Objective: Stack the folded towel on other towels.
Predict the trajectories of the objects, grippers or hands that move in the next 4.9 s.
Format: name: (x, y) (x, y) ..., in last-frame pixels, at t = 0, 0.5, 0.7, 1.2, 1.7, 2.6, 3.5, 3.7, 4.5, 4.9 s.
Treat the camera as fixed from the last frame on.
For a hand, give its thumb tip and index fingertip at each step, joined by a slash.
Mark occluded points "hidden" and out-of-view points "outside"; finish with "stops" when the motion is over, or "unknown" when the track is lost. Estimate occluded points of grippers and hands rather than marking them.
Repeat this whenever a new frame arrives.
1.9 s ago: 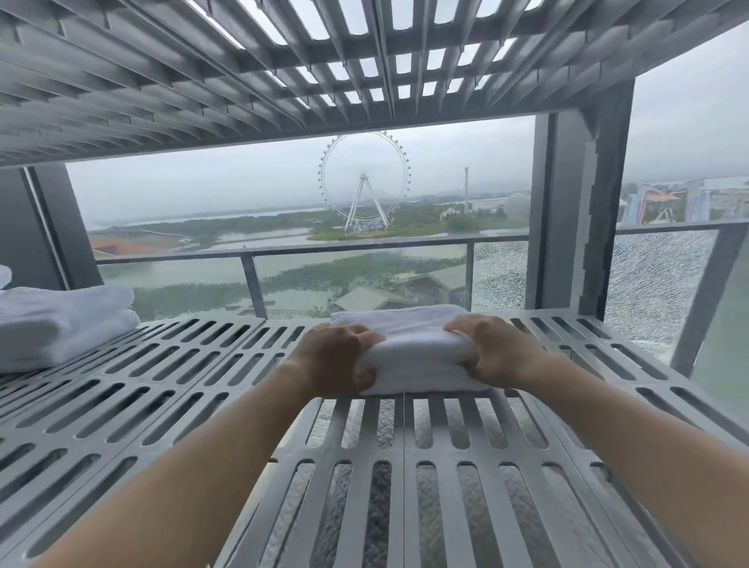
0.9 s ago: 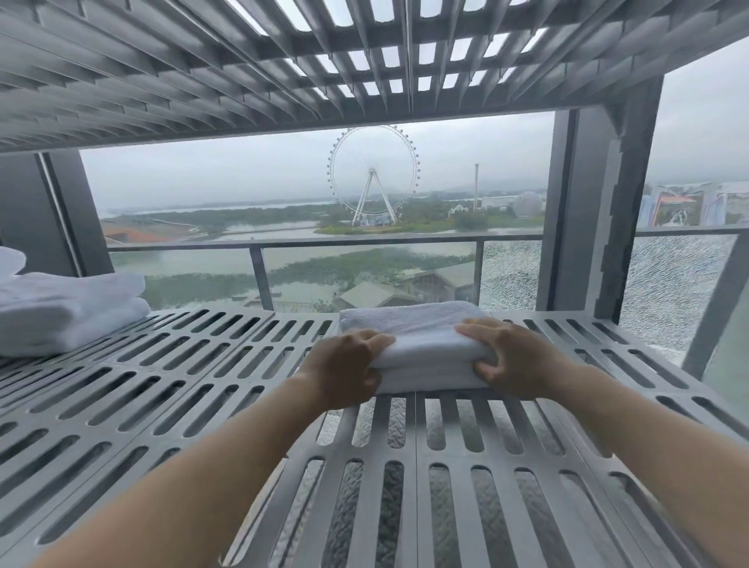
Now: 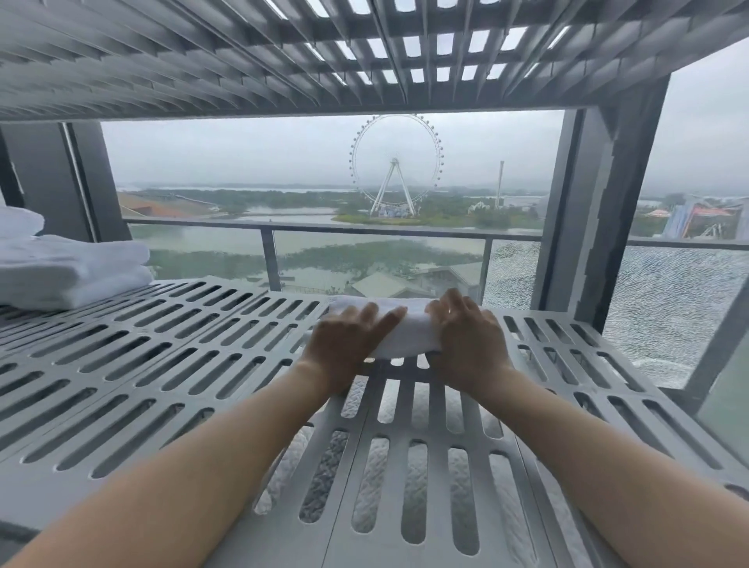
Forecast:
folded white towel: (398, 326) (355, 326) (260, 322) outside outside outside outside outside (33, 240) (29, 206)
left hand: (361, 351)/(399, 302) (291, 336)/(330, 300) (183, 339)/(220, 294) outside outside outside outside outside outside/(18, 241) outside/(19, 188)
right hand: (434, 347)/(432, 315) (424, 364)/(401, 317) (336, 357)/(312, 303) outside (20, 337)/outside outside outside outside (58, 267)/(48, 243) (57, 216)/(46, 199)

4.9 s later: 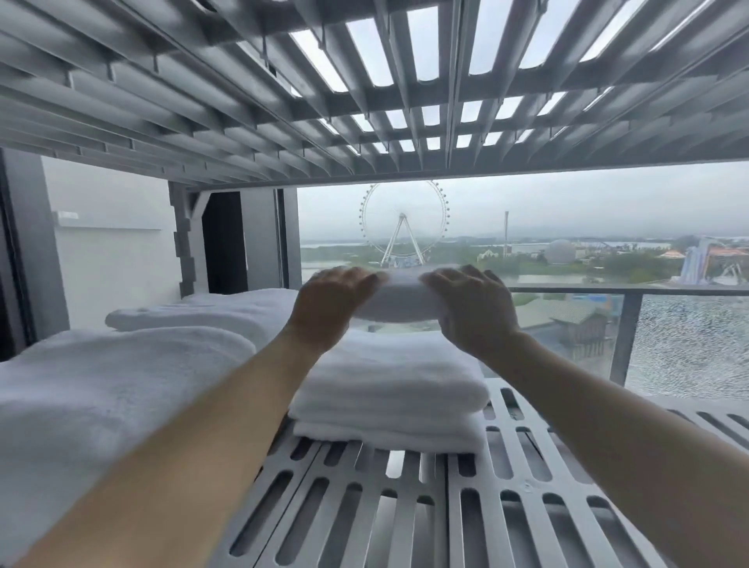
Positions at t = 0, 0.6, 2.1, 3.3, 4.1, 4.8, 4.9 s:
folded white towel: (400, 295) (395, 337) (395, 343) (392, 342) (398, 338) stops
left hand: (344, 295)/(382, 270) (339, 356)/(374, 324) (365, 405)/(360, 349) (338, 433)/(364, 353) (351, 438)/(358, 409) (349, 450)/(340, 442) (354, 438)/(342, 434)
right hand: (446, 309)/(425, 284) (424, 378)/(417, 338) (435, 422)/(411, 334) (456, 414)/(407, 346) (441, 429)/(423, 406) (471, 461)/(466, 457) (471, 462)/(464, 456)

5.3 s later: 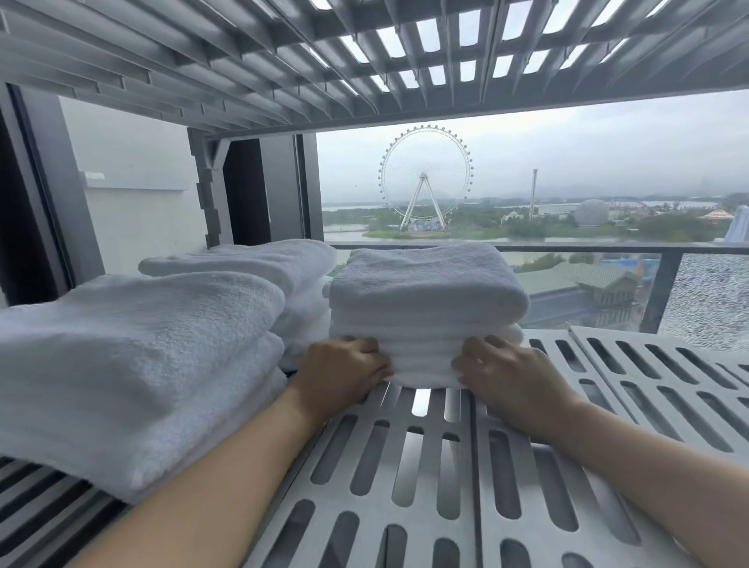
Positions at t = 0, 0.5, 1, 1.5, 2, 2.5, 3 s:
folded white towel: (426, 283) (426, 283) (426, 283) (416, 284) (418, 286) (419, 283) (410, 284)
left hand: (392, 369)/(377, 374) (372, 381)/(363, 374) (395, 338)/(387, 332) (378, 302)/(384, 277) (368, 301)/(385, 283) (357, 377)/(401, 330) (346, 358)/(388, 316)
right hand: (485, 389)/(480, 382) (506, 395)/(488, 383) (457, 344)/(457, 331) (435, 292)/(437, 278) (452, 293)/(455, 280) (475, 388)/(442, 308) (460, 390)/(429, 312)

